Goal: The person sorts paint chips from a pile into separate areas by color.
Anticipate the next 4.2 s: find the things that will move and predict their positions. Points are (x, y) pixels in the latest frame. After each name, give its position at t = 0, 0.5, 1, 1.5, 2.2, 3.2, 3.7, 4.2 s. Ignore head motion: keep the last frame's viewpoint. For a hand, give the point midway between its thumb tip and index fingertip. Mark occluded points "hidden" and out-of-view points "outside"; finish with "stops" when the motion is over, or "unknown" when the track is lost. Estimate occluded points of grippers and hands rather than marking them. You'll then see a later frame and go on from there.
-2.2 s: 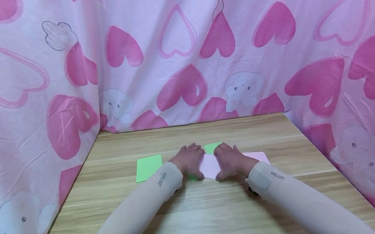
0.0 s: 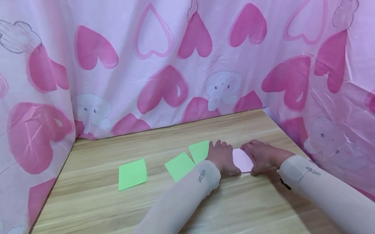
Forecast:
pink paint chip: (244, 160) (235, 159) stops
green paint chip: (180, 167) (180, 167) (178, 169) (171, 168) (175, 168) (178, 168) stops
left hand: (237, 161) (218, 157) (180, 167) (172, 170) (175, 171) stops
right hand: (247, 163) (231, 158) (197, 165) (187, 165) stops

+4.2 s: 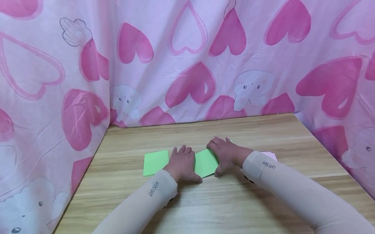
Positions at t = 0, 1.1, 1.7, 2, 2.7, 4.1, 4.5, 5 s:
green paint chip: (205, 163) (174, 159) (161, 162) (157, 163) (162, 167) stops
green paint chip: (231, 149) (231, 149) (231, 149) (231, 149) (231, 149) (232, 162) stops
left hand: (198, 167) (168, 162) (153, 165) (149, 166) (178, 156) (214, 160) stops
right hand: (212, 162) (181, 158) (166, 161) (162, 163) (191, 149) (228, 159) stops

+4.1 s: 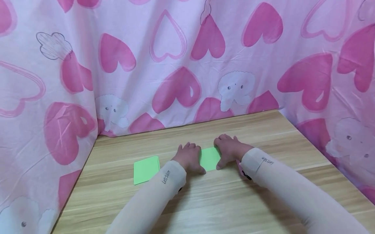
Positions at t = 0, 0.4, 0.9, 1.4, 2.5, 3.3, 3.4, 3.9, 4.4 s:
green paint chip: (210, 159) (210, 159) (209, 159) (209, 158) (210, 159) (194, 155) (189, 156) (168, 157) (151, 162)
left hand: (203, 161) (203, 164) (203, 163) (202, 162) (203, 164) (188, 159) (184, 159) (164, 161) (147, 166)
right hand: (217, 159) (217, 159) (216, 159) (216, 158) (217, 159) (202, 156) (198, 156) (179, 157) (162, 163)

